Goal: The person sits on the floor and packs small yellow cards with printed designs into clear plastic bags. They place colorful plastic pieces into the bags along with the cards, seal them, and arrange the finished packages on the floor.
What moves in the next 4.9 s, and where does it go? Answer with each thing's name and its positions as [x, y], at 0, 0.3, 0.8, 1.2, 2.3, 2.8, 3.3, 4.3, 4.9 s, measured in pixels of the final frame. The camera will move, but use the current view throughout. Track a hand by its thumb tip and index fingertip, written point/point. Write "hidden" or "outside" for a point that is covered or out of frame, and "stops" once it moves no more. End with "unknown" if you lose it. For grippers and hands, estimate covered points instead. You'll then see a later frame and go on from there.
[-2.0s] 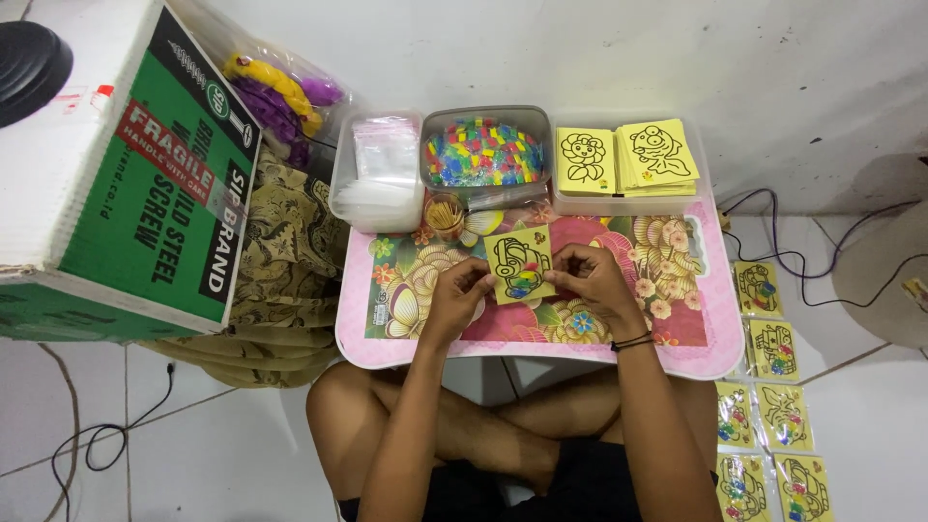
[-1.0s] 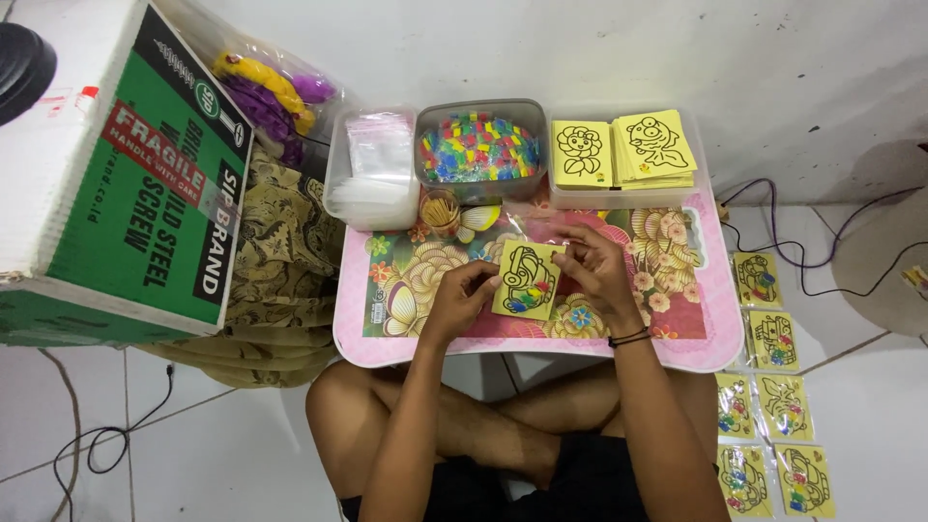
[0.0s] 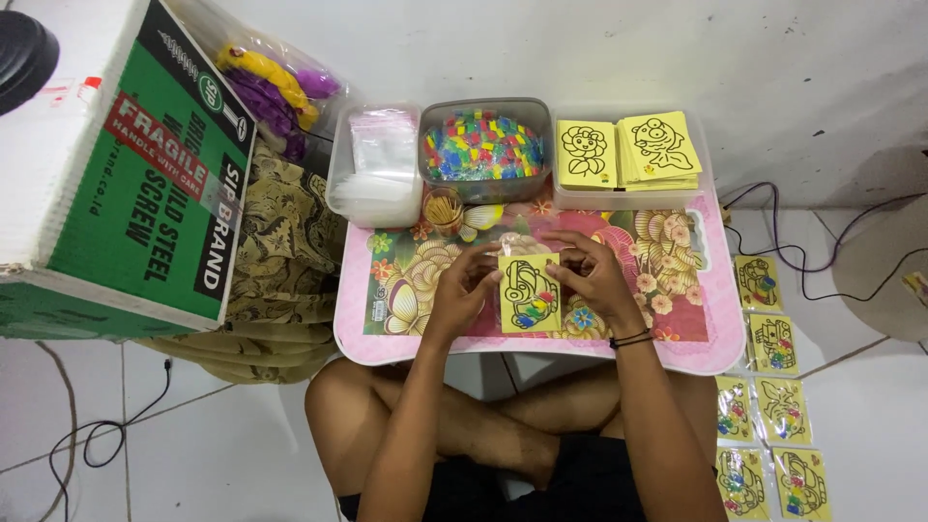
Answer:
bagged yellow car card with colorful pieces: [529, 291] [526, 287] [530, 282] [530, 277] [537, 267] [774, 292] [845, 384] [782, 388] [794, 398]
left hand: [498, 276]/[498, 246] [498, 271]/[495, 247] [498, 272]/[484, 241] [501, 277]/[504, 259] [493, 276]/[500, 255] [486, 268]/[500, 257] [493, 275]/[508, 263] [495, 275]/[508, 266] [504, 275]/[522, 272]
right hand: [547, 269]/[544, 234] [545, 266]/[547, 254] [549, 254]/[555, 254] [550, 248]/[562, 232] [557, 242]/[571, 216] [831, 286]/[846, 263] [887, 384]/[892, 375] [768, 392]/[773, 374] [713, 389]/[722, 384]

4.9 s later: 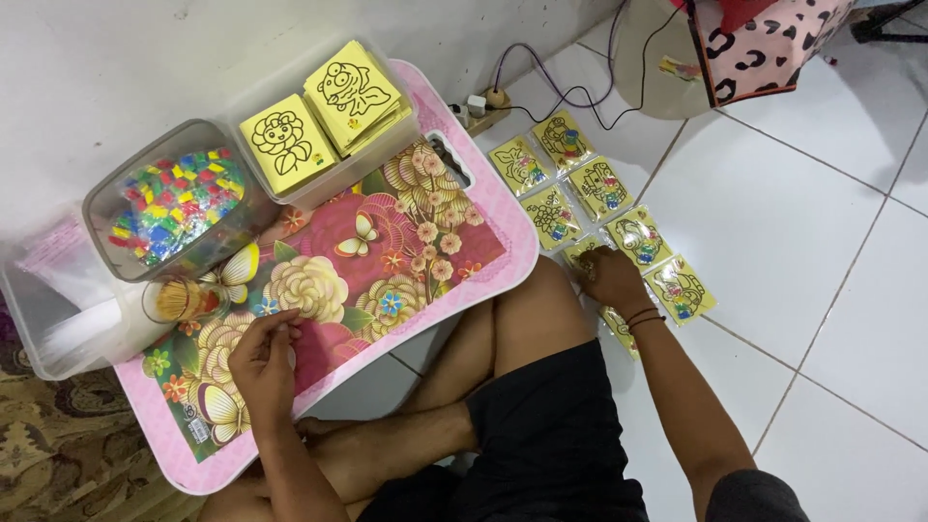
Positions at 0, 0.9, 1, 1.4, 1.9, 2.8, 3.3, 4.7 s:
clear plastic bag: hidden hidden hidden hidden [1, 327] outside [268, 366] [282, 324]
left hand: [286, 328]/[300, 314] [289, 329]/[304, 314] [290, 332]/[304, 317] [292, 346]/[300, 334] [287, 345]/[292, 333] [280, 345]/[287, 335] [233, 338]/[257, 311] [285, 337]/[287, 339]
right hand: [575, 274]/[582, 261] [582, 277]/[584, 260] [585, 276]/[589, 258] [540, 186]/[536, 181] [84, 325]/[69, 315] [4, 332]/[5, 329] [320, 373]/[316, 374] [306, 301]/[296, 280]

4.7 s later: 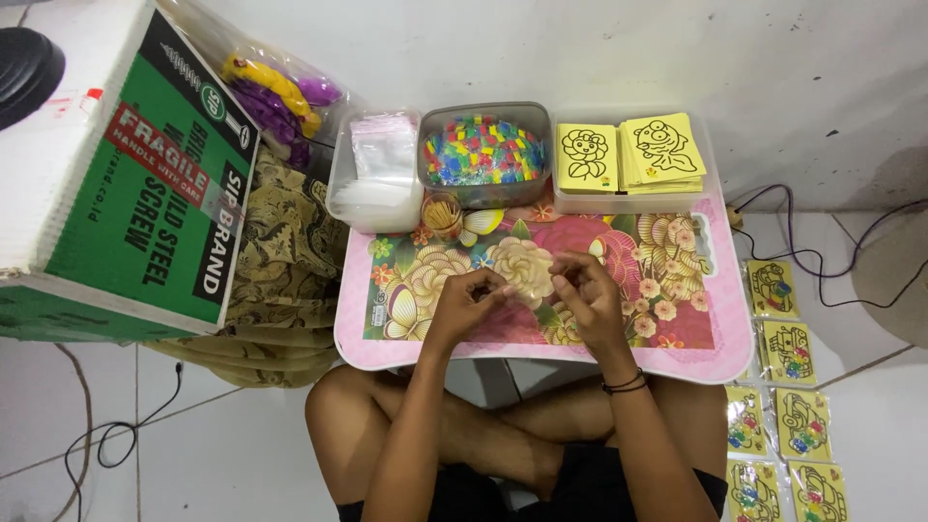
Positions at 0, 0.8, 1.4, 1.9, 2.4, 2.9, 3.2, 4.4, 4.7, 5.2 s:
clear plastic bag: [528, 281] [536, 284] [537, 279] [538, 276] [537, 275] [538, 277] [534, 277] [544, 284] stops
yellow fish card: [661, 148] [661, 148] [661, 148] [661, 148] [657, 148] [678, 178] [618, 243] [594, 254] [595, 249] [590, 257]
right hand: [556, 276]/[555, 257] [557, 284]/[557, 289] [640, 196]/[631, 187] [668, 188]/[658, 167] [689, 164]/[659, 152] [719, 186]/[713, 178] [661, 277]/[663, 238] [619, 272]/[643, 250] stops

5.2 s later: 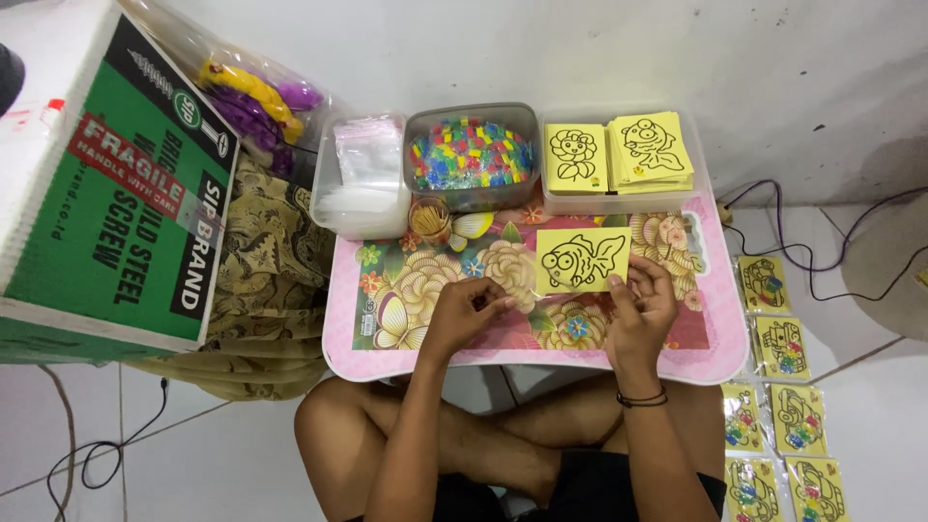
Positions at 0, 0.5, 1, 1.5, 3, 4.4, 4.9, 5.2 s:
yellow fish card: [583, 260] [571, 269] [555, 281] [562, 272] [538, 277] [528, 286] stops
left hand: [515, 307]/[505, 306] [513, 307]/[508, 308] [512, 311]/[509, 309] [511, 309]/[512, 307] [509, 302]/[501, 294] [507, 297]/[501, 298] [498, 290]/[502, 292] [499, 292]/[503, 292]
right hand: [614, 274]/[637, 256] [606, 277]/[624, 259] [592, 282]/[602, 262] [600, 278]/[613, 260] [585, 282]/[589, 268] [567, 294]/[574, 264] [566, 291]/[573, 260] [565, 293]/[571, 253]

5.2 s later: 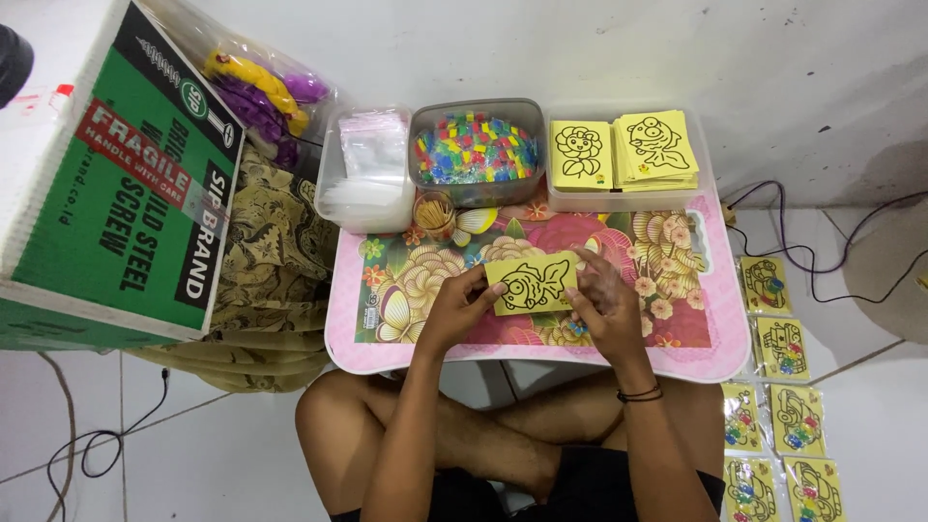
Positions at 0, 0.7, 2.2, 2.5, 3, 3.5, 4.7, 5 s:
clear plastic bag: [551, 284] [552, 283] [541, 272] [533, 270] [523, 282] [529, 275] stops
yellow fish card: [532, 284] [533, 283] [522, 275] [519, 273] [515, 284] stops
wooden toothpick: hidden hidden hidden hidden [444, 210] [461, 203] [592, 259] [565, 275]
left hand: [503, 288]/[507, 288] [500, 289]/[507, 288] [502, 278]/[506, 276] [501, 275]/[506, 274] [502, 280]/[505, 273] [502, 279]/[504, 274] [489, 279]/[491, 284] [488, 276]/[491, 280]
right hand: [570, 291]/[576, 250] [551, 300]/[570, 246] [600, 255]/[583, 257] [581, 185]/[583, 179] [463, 227]/[457, 224] [476, 201]/[475, 194] [568, 279]/[569, 263] [539, 297]/[537, 281]

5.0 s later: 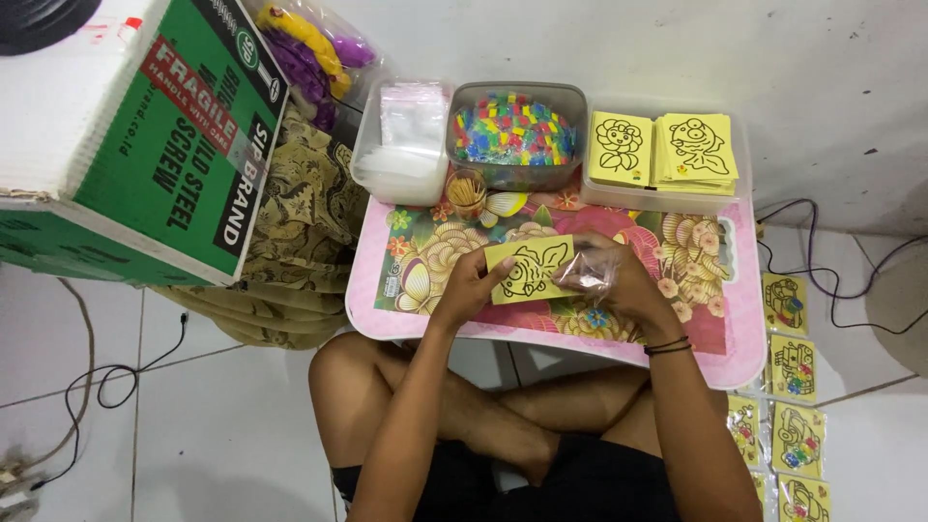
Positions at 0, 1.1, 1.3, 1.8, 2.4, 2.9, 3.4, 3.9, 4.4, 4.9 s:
wooden toothpick: [586, 270] [566, 252] [561, 256] hidden hidden hidden hidden hidden hidden hidden
small packet of colorful pieces: hidden hidden hidden hidden hidden [539, 143] [631, 184] [621, 254] [622, 254] [569, 254]
left hand: [507, 263]/[509, 268] [515, 265]/[507, 258] [514, 265]/[507, 258] [514, 266]/[509, 256] [517, 267]/[507, 263] [519, 270]/[508, 268] [522, 271]/[509, 269] [519, 271]/[512, 264] [516, 269]/[514, 261] [521, 276]/[517, 270]
right hand: [557, 289]/[557, 273] [630, 236]/[568, 242] [599, 250]/[556, 253] [574, 259]/[562, 258] [584, 154]/[564, 152] [554, 155]/[548, 152] [629, 188]/[644, 134] [634, 260]/[641, 249] [641, 258]/[649, 243] [582, 260]/[607, 241]

